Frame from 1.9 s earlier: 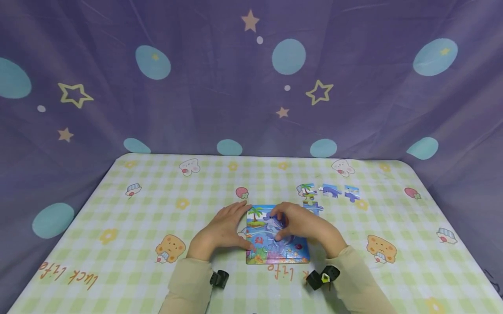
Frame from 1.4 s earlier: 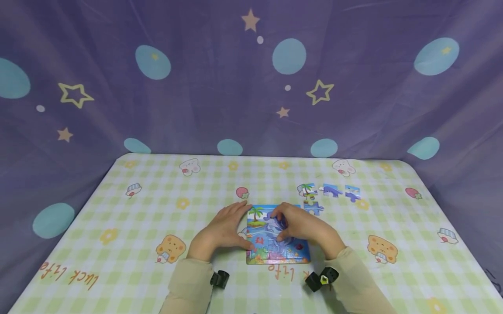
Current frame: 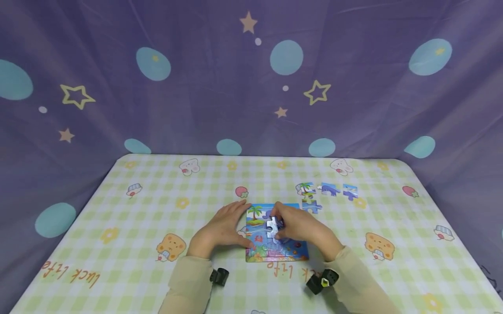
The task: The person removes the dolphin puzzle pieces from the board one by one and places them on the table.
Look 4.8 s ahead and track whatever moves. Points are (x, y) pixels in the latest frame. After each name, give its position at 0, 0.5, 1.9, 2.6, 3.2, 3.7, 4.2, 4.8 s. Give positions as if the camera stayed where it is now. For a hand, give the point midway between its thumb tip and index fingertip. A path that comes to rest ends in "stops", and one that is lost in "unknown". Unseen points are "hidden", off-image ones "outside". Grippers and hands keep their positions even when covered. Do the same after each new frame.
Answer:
puzzle piece with dolphin face: (273, 228) (274, 226) (288, 221) (300, 210) (316, 203) (324, 201) (330, 201) (331, 203)
right hand: (267, 227) (268, 223) (284, 212) (297, 204) (312, 196) (321, 192) (327, 193) (325, 194)

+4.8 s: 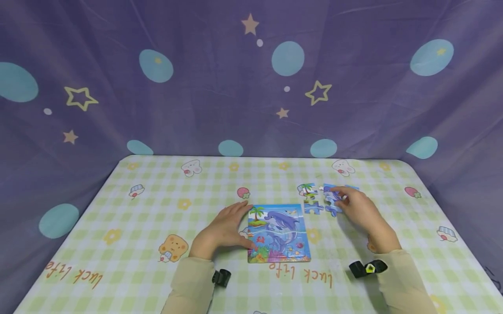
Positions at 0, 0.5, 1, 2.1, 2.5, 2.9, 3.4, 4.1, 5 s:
right hand: (327, 195) (325, 198) (325, 201) (324, 199) (314, 199) (302, 205) (289, 215) (283, 228) (285, 227)

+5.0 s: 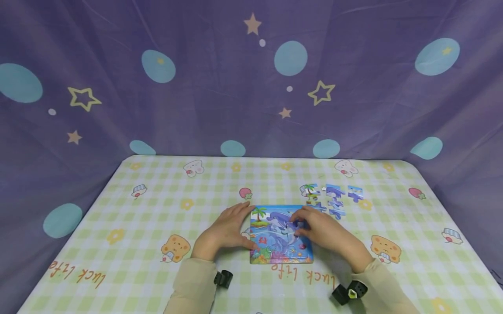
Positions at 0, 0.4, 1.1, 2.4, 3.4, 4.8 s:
blue puzzle piece with dolphin back: (296, 229) (294, 228) (294, 228) (319, 211) (350, 207) (357, 209)
right hand: (287, 228) (289, 226) (290, 228) (312, 211) (339, 202) (352, 205)

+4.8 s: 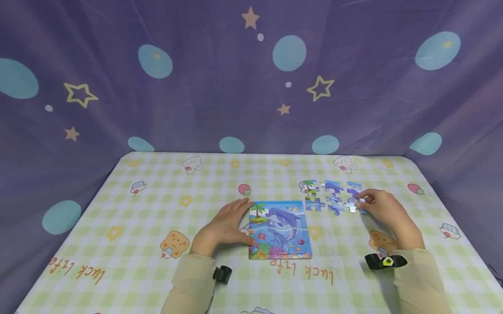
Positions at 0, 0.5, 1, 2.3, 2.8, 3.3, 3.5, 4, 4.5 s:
right hand: (350, 202) (351, 202) (347, 198) (314, 200) (297, 206) (276, 222) (267, 230) (259, 239) (256, 243)

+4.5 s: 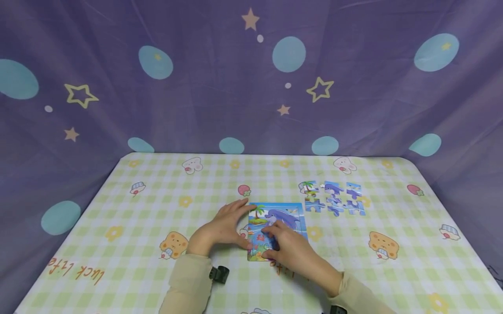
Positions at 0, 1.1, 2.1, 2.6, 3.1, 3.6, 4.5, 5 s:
corner puzzle piece with red fish and coral: (259, 248) (260, 246) (271, 239) (284, 233) (297, 228) (309, 225) (318, 222) (317, 223)
right hand: (256, 244) (256, 239) (268, 229) (280, 222) (293, 217) (303, 211) (313, 215) (310, 216)

